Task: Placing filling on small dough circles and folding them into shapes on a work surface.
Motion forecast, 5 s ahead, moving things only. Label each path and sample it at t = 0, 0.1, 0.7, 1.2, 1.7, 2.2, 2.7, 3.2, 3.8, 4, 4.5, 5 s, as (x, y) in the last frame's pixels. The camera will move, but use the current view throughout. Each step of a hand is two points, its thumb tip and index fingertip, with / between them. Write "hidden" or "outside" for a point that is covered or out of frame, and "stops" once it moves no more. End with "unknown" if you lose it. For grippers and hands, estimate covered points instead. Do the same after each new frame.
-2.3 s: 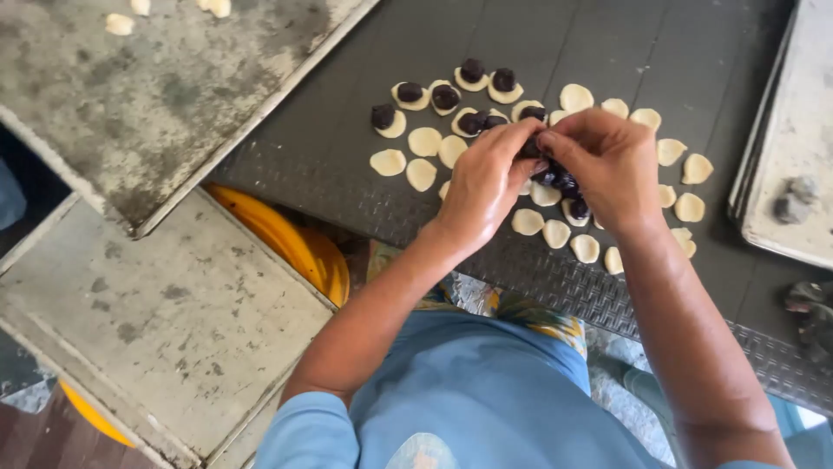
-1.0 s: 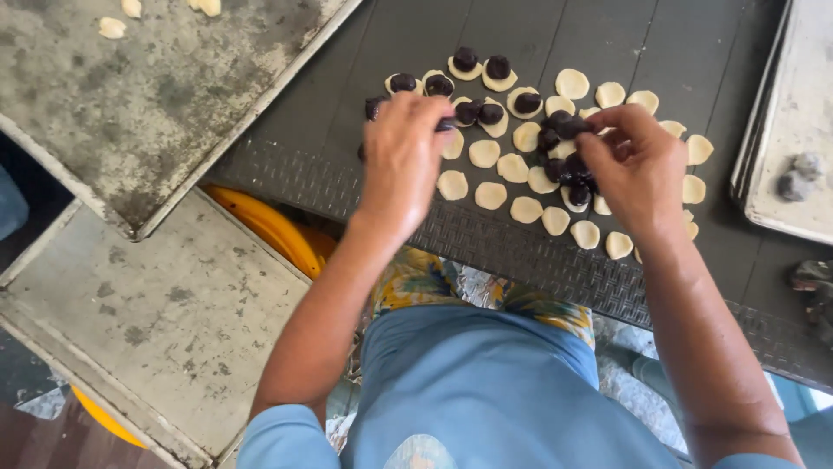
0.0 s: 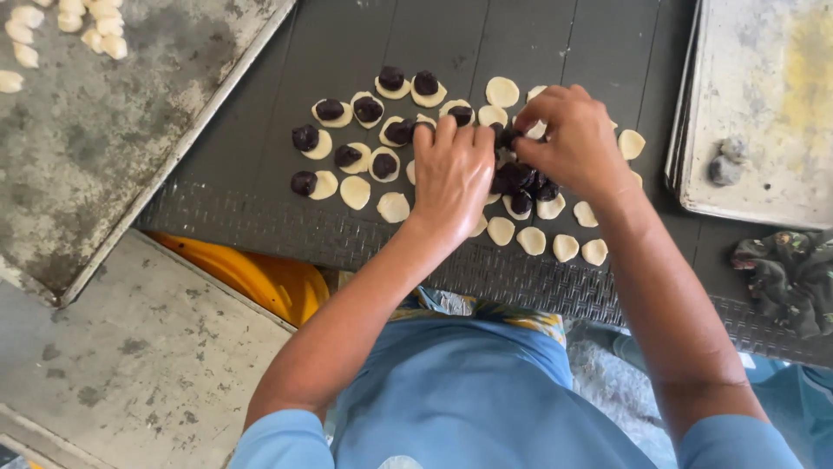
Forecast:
purple filling ball: (510, 135) (505, 92) (496, 86) (495, 113) stops
purple filling ball: hidden hidden (466, 119) (406, 167) (420, 169) stops
purple filling ball: hidden hidden hidden hidden hidden (453, 206) (378, 207) (386, 205) (394, 203) stops
purple filling ball: hidden hidden hidden hidden hidden (480, 149) (421, 132) (469, 154) stops
purple filling ball: hidden hidden hidden hidden hidden hidden hidden hidden hidden (419, 182) (354, 192) (354, 190)
purple filling ball: hidden hidden hidden hidden hidden hidden hidden hidden hidden hidden (489, 200) (442, 221)
left hand: (475, 153)/(478, 148) (477, 154)/(480, 146) (465, 123)/(460, 111) (407, 170)/(405, 161) (491, 184)/(494, 176) (452, 228)/(455, 206) (373, 221)/(367, 212) (442, 198)/(450, 185) (495, 201)/(506, 188) (401, 194)/(410, 193) (344, 208)/(335, 177) (427, 230)/(433, 200)
right hand: (526, 139)/(520, 132) (531, 95)/(531, 94) (519, 87)/(502, 78) (495, 122)/(494, 82) (521, 195)/(522, 171) (490, 155)/(485, 144) (414, 131)/(418, 124) (560, 152)/(555, 141) (545, 193)/(532, 188) (542, 183)/(525, 173) (484, 198)/(481, 195) (445, 216)/(443, 197)

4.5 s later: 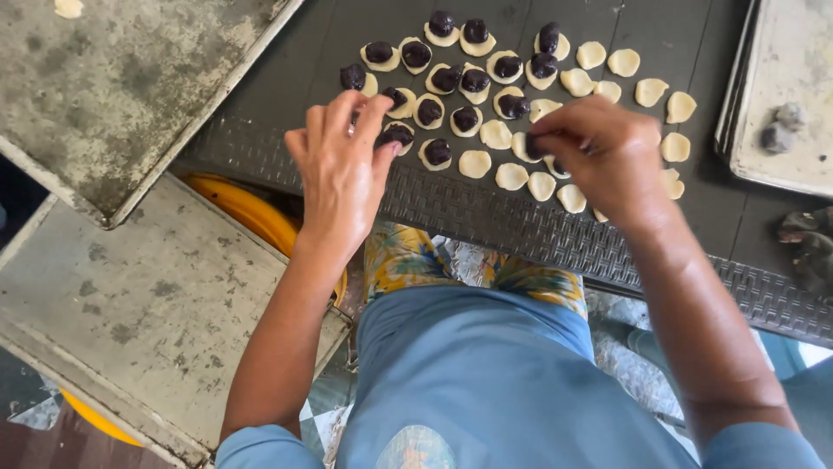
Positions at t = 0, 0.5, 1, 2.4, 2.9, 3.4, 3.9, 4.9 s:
bunch of purple filling balls: (592, 124) (592, 124) (592, 124) (681, 24) (694, 41) hidden hidden hidden
purple filling ball: (536, 145) (486, 167) hidden (513, 173) stops
left hand: (390, 146)/(387, 108) (471, 173)/(483, 137) (490, 157)/(496, 150) (595, 42)/(607, 31) (628, 50)/(626, 45) (593, 47)/(619, 30) (514, 86)/(525, 84) (474, 114)/(489, 104)
right hand: (534, 138)/(532, 132) (491, 159)/(491, 137) (514, 169)/(523, 157) (659, 46)/(658, 25) (665, 52)/(672, 39) (614, 80)/(618, 75) (598, 151)/(600, 134) (539, 131)/(542, 118)

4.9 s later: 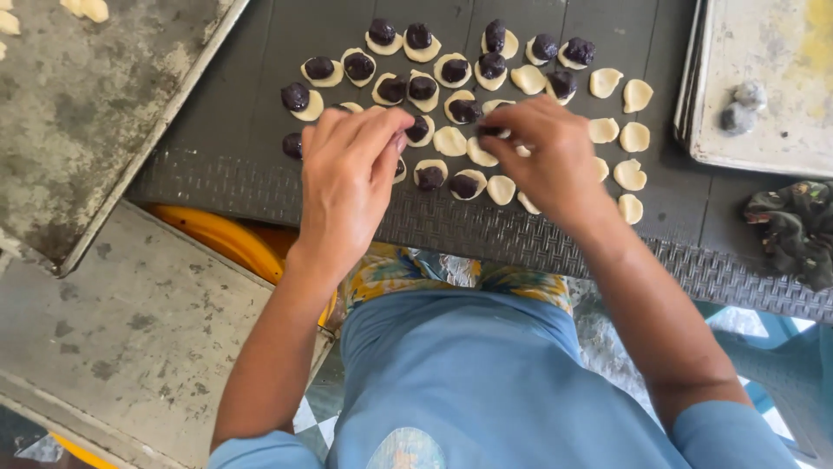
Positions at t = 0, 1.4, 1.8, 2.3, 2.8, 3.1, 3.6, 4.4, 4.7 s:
bunch of purple filling balls: hidden hidden outside outside outside outside outside (626, 191) (588, 180)
purple filling ball: hidden hidden hidden hidden hidden hidden hidden (672, 171) (666, 75)
left hand: (400, 135)/(412, 125) outside outside outside outside outside outside (569, 180)/(570, 161) (556, 187)/(569, 170)
right hand: (480, 138)/(480, 127) outside outside outside outside outside outside (650, 183)/(657, 152) (635, 91)/(674, 56)

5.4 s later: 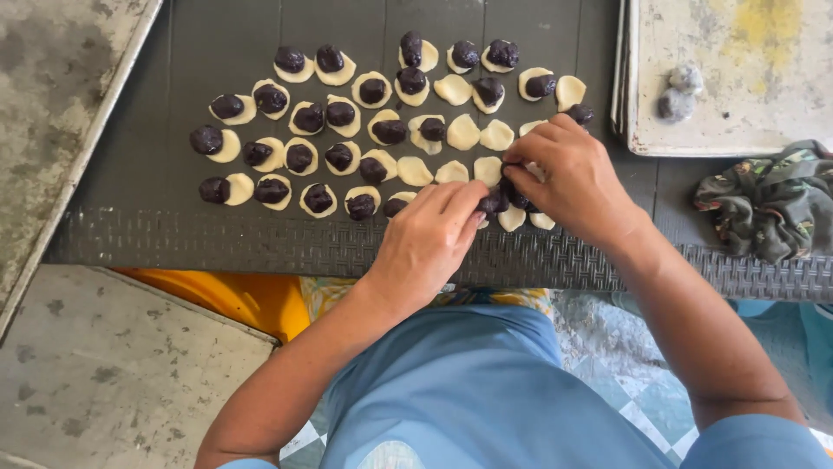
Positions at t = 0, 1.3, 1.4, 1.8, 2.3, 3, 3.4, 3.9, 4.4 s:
left hand: (473, 214)/(480, 200) (455, 177)/(458, 165) (458, 158)/(456, 147) (454, 73)/(465, 60) (477, 200)/(478, 196) (447, 215)/(457, 205) (521, 201)/(524, 211) (407, 180)/(409, 171) (557, 158)/(564, 164)
right hand: (510, 167)/(512, 162) (495, 181)/(495, 168) (487, 178)/(491, 172) (564, 177)/(570, 151) (499, 207)/(495, 195) (555, 198)/(553, 179) (536, 218)/(541, 200) (527, 224)/(528, 212) (559, 206)/(576, 188)

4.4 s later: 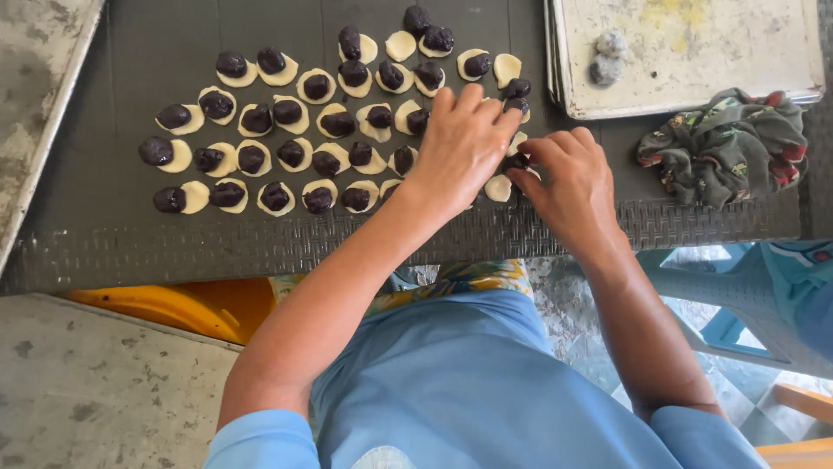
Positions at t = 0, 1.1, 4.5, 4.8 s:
left hand: (499, 124)/(506, 128) (469, 109)/(482, 104) (214, 172)/(198, 169) (208, 195)/(198, 176)
right hand: (511, 172)/(523, 152) (525, 93)/(529, 84) outside outside

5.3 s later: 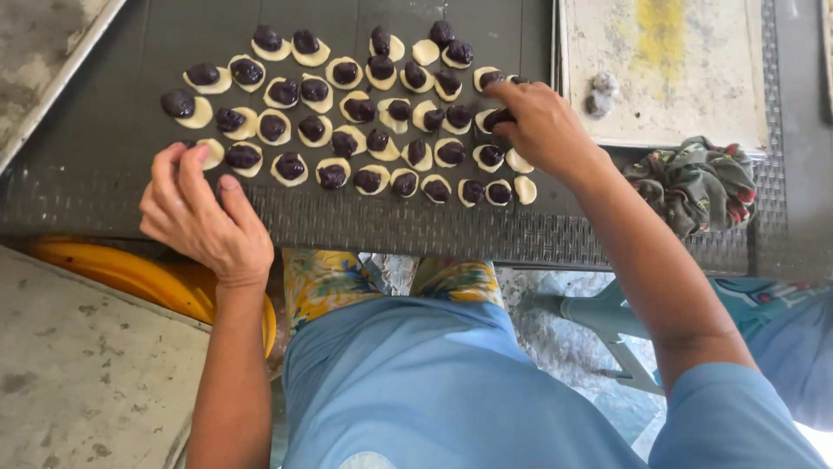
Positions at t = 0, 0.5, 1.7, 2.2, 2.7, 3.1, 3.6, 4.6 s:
empty metal baking tray: (78, 371) (78, 371) (78, 371) (78, 371) (78, 371) (24, 406) (7, 432) outside
left hand: (221, 181)/(208, 150) (220, 188)/(209, 155) (410, 25)/(444, 19) (422, 64)/(449, 26) outside outside outside outside
right hand: (493, 127)/(487, 98) (530, 164)/(537, 144) unknown

